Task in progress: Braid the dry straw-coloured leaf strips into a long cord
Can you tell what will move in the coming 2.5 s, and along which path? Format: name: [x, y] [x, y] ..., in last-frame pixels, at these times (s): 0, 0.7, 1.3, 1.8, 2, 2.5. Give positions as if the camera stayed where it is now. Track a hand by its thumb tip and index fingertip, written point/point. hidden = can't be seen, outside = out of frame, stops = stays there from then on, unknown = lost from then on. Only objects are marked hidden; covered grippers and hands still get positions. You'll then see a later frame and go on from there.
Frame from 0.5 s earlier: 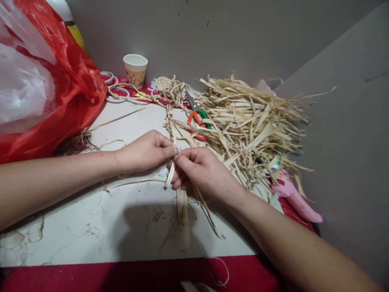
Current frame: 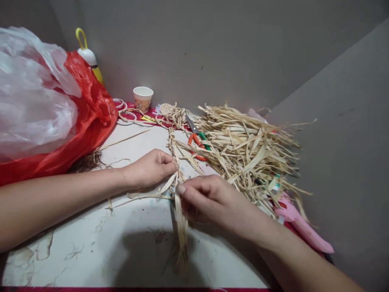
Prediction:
left hand: [181, 169]/[174, 179] [187, 174]/[179, 183] [186, 173]/[182, 182] [186, 174]/[182, 184] [185, 174]/[182, 184] [179, 178]/[177, 187]
right hand: [179, 184]/[189, 209] [182, 178]/[185, 181] [181, 172]/[199, 180] [179, 173]/[197, 183] [180, 173]/[197, 184] [179, 174]/[192, 185]

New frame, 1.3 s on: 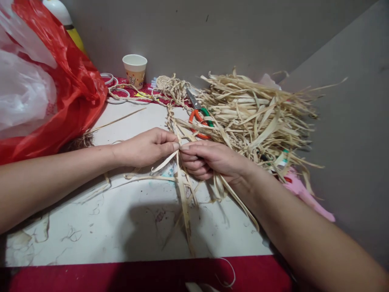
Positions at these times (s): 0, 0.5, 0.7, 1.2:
left hand: [184, 150]/[179, 161] [184, 152]/[180, 162] [183, 152]/[180, 163] [176, 157]/[175, 166]
right hand: [179, 150]/[199, 158] [177, 151]/[197, 161] [178, 151]/[196, 161] [176, 153]/[190, 163]

